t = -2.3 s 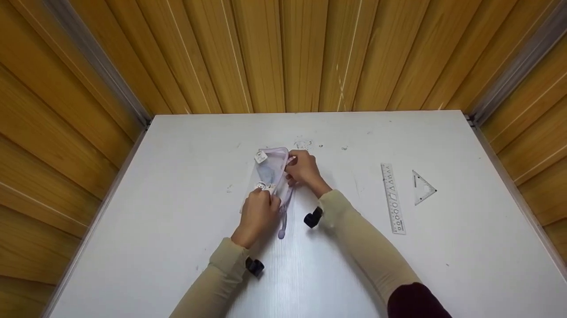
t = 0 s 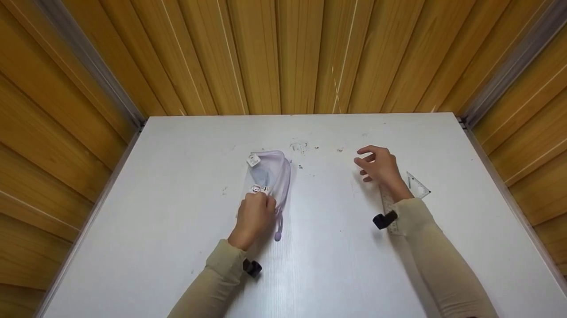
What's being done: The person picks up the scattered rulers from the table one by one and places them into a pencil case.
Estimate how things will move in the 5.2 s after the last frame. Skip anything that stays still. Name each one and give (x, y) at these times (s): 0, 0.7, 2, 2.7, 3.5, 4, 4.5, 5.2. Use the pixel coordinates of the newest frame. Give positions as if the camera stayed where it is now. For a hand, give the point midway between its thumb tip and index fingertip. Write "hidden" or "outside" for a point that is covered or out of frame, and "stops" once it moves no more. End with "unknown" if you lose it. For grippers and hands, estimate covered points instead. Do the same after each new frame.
right hand: (361, 159) (380, 163) (394, 183) stops

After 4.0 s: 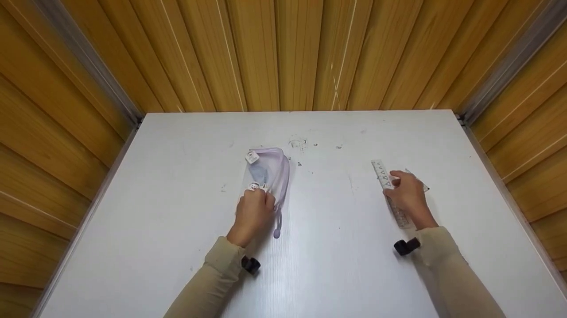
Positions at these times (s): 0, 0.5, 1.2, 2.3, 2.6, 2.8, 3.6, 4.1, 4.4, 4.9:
clear straight stencil ruler: (389, 193) (389, 195) (388, 195) (382, 187) (378, 185) (375, 182) (365, 173) (354, 170) (349, 168) (338, 165)
right hand: (393, 184) (393, 186) (392, 185) (388, 175) (385, 172) (382, 170) (373, 162) (362, 157) (356, 156) (345, 153)

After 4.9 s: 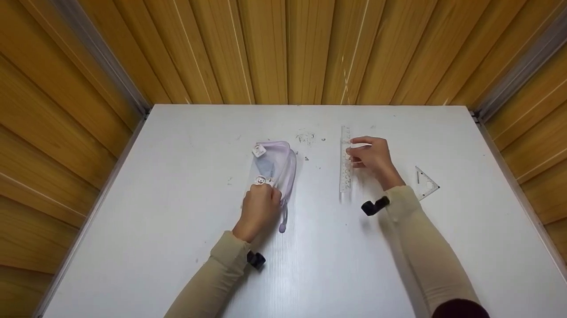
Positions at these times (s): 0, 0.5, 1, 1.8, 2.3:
clear straight stencil ruler: (346, 161) (336, 159) (325, 158) (305, 157) (294, 158)
right hand: (354, 148) (345, 147) (333, 145) (314, 145) (303, 148)

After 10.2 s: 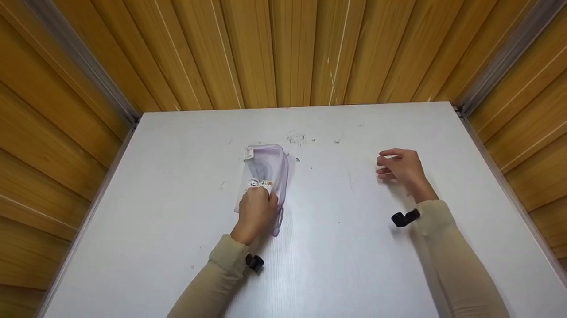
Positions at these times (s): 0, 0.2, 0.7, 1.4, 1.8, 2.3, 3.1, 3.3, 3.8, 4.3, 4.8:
right hand: (384, 160) (388, 160) (414, 162) (430, 166) (429, 168) (425, 174) (423, 178) stops

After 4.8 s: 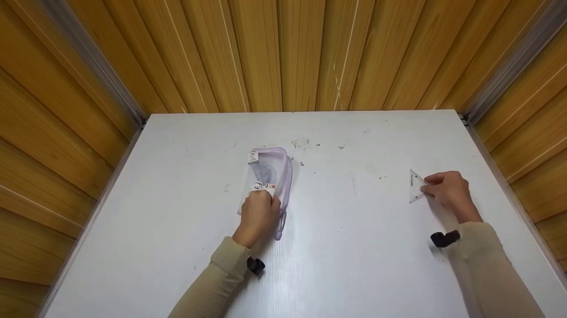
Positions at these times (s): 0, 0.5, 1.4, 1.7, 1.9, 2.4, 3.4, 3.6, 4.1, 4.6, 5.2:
clear triangle ruler: (417, 186) (420, 187) (419, 180) (415, 177) (411, 174) (400, 168) (372, 163) (366, 162) (354, 164) (336, 163) (318, 163)
right hand: (429, 187) (431, 186) (430, 179) (428, 174) (425, 171) (413, 165) (385, 161) (378, 160) (365, 160) (347, 159) (328, 158)

